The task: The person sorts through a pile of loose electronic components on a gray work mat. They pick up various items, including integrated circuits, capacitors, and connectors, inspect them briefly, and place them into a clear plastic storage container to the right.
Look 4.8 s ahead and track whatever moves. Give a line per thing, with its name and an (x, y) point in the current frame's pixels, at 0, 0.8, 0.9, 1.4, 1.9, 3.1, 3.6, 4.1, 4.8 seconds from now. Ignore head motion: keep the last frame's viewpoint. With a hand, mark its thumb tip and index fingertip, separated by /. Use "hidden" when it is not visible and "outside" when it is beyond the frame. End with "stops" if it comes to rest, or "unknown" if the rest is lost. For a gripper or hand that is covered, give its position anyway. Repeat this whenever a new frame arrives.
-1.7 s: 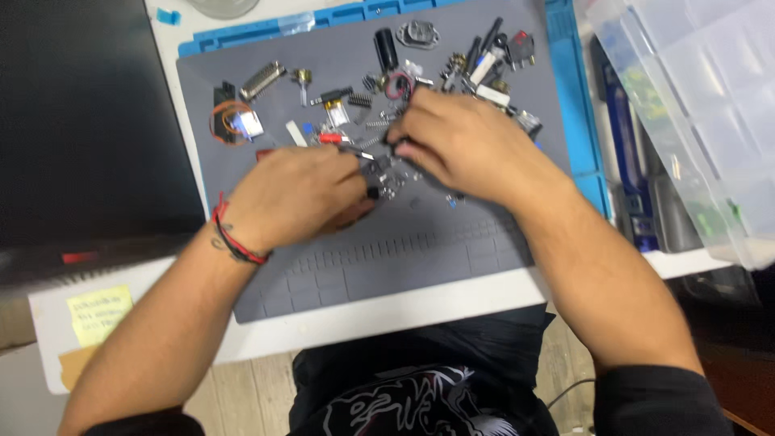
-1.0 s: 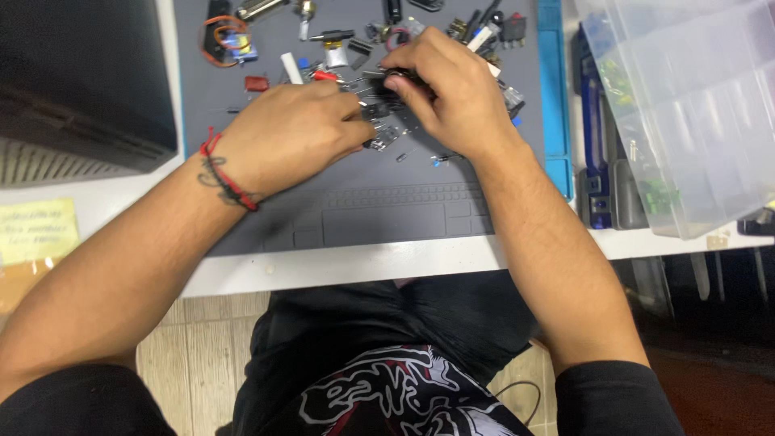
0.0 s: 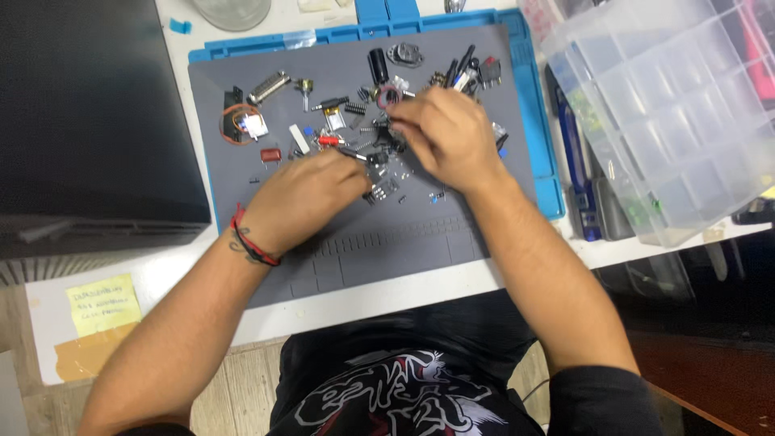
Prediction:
black power transistor: hidden (393, 150) (392, 153) (496, 71) (637, 26) hidden hidden hidden hidden
black power transistor: hidden hidden hidden hidden hidden (396, 138) (424, 111) (506, 33) hidden
metal-backed power transistor: hidden hidden hidden hidden hidden (327, 140) (358, 168) (357, 160) (357, 160)
left hand: (351, 190)/(355, 189) (353, 173)/(366, 172) (350, 168)/(367, 168) (359, 178)/(367, 173) (348, 170)/(365, 170) (325, 156)/(339, 122) (325, 176)/(359, 156) (393, 277)/(394, 261) (363, 223)/(375, 224)
right hand: (394, 120)/(395, 109) (397, 156)/(396, 135) (395, 158)/(390, 142) (510, 79)/(514, 81) (643, 29)/(640, 30) (403, 133)/(427, 137) (448, 100)/(427, 95) (522, 56)/(512, 48) (584, 33)/(608, 22)

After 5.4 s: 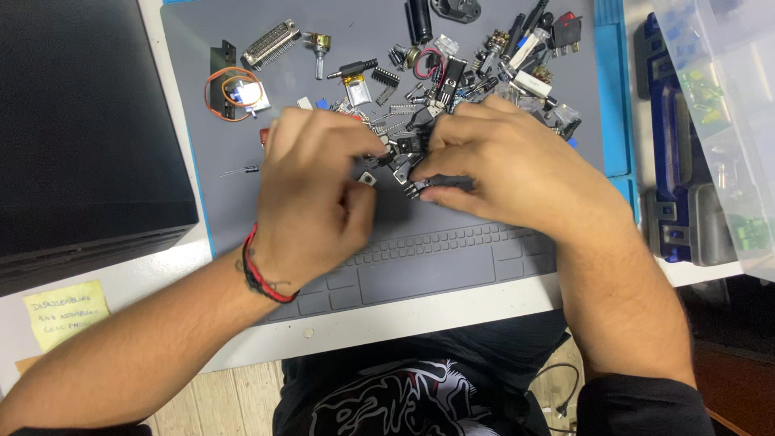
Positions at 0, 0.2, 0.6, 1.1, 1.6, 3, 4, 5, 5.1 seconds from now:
black three-legged transistor: (418, 187) (418, 189) (422, 189) (425, 122) (419, 156) hidden hidden hidden hidden
metal-backed power transistor: (367, 179) (367, 179) (377, 185) hidden hidden (370, 142) (392, 151) (508, 67) (502, 65)
left hand: (343, 186)/(374, 154) (376, 197)/(347, 185) (368, 185)/(354, 190) (363, 159)/(400, 161) (394, 154)/(393, 149) (360, 152)/(389, 154) (393, 161)/(375, 147) (390, 170)/(390, 137) (381, 162)/(383, 131)
right hand: (420, 199)/(417, 179) (421, 199)/(420, 183) (428, 202)/(417, 187) (429, 127)/(444, 126) (415, 164)/(430, 148) (657, 32)/(661, 31) (701, 19)/(718, 29) (494, 67)/(505, 61) (489, 73)/(496, 49)

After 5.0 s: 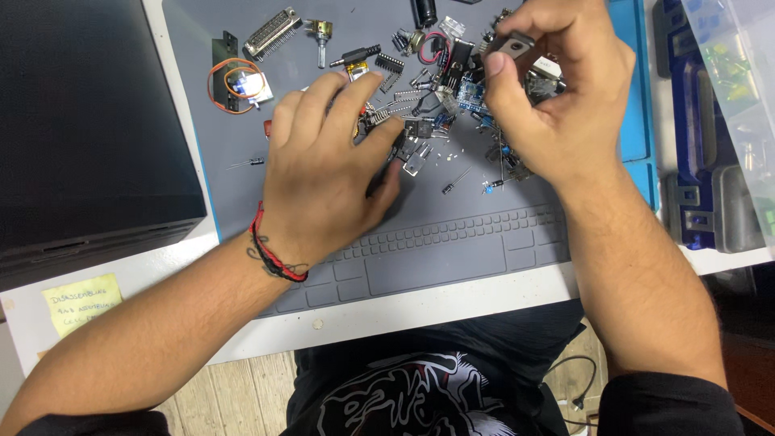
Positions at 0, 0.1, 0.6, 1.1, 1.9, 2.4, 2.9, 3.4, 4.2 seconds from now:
metal-backed power transistor: (513, 46) (507, 44) (478, 65) (474, 66) hidden hidden hidden hidden hidden
multi-pin IC with metal tab: hidden hidden (383, 136) (365, 96) (384, 101) (385, 105) (388, 106) (375, 94) (401, 113)
black transistor with metal tab: hidden hidden hidden (376, 114) (401, 122) (401, 127) (416, 115) (438, 116) (429, 107)
left hand: (393, 159)/(392, 125) (384, 151)/(385, 118) (359, 124)/(384, 124) (366, 102)/(377, 88) (379, 114)/(367, 100) (384, 120)/(371, 113) (390, 126)/(378, 95) (369, 104)/(374, 73) (388, 132)/(381, 118)
right hand: (498, 47)/(510, 40) (493, 54)/(500, 27) (476, 62)/(460, 60) (463, 76)/(460, 64) (413, 124)/(420, 124) (412, 124)/(418, 124) (429, 115)/(438, 121) (454, 116)/(465, 124) (465, 115)/(428, 101)

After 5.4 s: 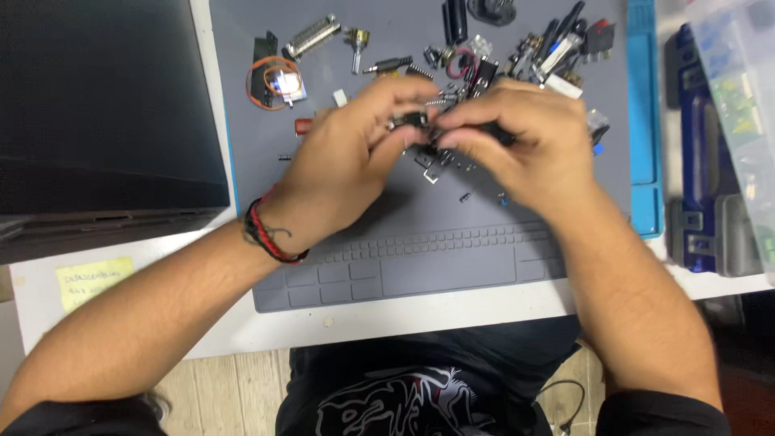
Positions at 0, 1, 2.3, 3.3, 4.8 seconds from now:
multi-pin IC with metal tab: (409, 120) (382, 113) hidden hidden hidden
large black power transistor: (435, 171) (435, 171) (431, 172) (440, 130) hidden
left hand: (413, 136)/(433, 92) (385, 128)/(414, 95) (395, 130)/(391, 137) (427, 149)/(403, 145) (391, 126)/(404, 101)
right hand: (436, 140)/(443, 124) (448, 148)/(441, 132) (437, 189)/(442, 171) (439, 138)/(447, 117) (461, 162)/(459, 153)

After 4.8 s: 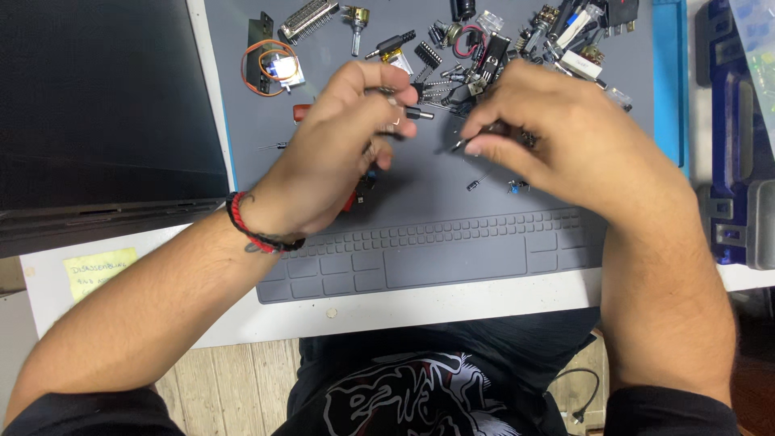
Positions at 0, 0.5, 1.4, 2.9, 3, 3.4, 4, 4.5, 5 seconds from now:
multi-pin IC with metal tab: hidden hidden (457, 129) (457, 129) (457, 129) (457, 129) (456, 128) (445, 135) (451, 150)
left hand: (392, 112)/(407, 85) (414, 162)/(449, 128) (414, 120)/(415, 108) (428, 149)/(441, 143) (415, 149)/(434, 137) (408, 160)/(407, 140) (399, 147)/(418, 134) (454, 153)/(436, 118) (434, 138)/(441, 140)
right hand: (467, 149)/(465, 140) (469, 110)/(503, 59) (507, 73)/(507, 53) unknown

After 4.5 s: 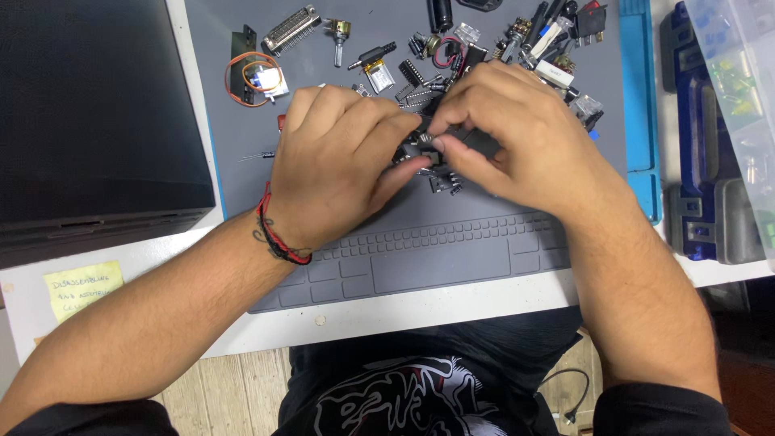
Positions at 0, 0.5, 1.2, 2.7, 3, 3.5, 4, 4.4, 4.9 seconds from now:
multi-pin IC with metal tab: (423, 140) (427, 155) (427, 158) (418, 167) (421, 165) (425, 162) (420, 158) (430, 143) hidden
left hand: (431, 158)/(413, 124) (411, 143)/(417, 146) (393, 144)/(414, 145) (404, 148)/(411, 155) (403, 148)/(417, 152) (403, 146)/(406, 154) (403, 148)/(411, 142) (406, 139)/(418, 144) (406, 148)/(410, 133)
right hand: (438, 136)/(438, 131) (422, 162)/(435, 138) (420, 170)/(434, 145) (413, 166)/(423, 156) (418, 164)/(422, 159) (413, 168)/(422, 150) (416, 162)/(422, 148) (417, 150)/(425, 134) outside

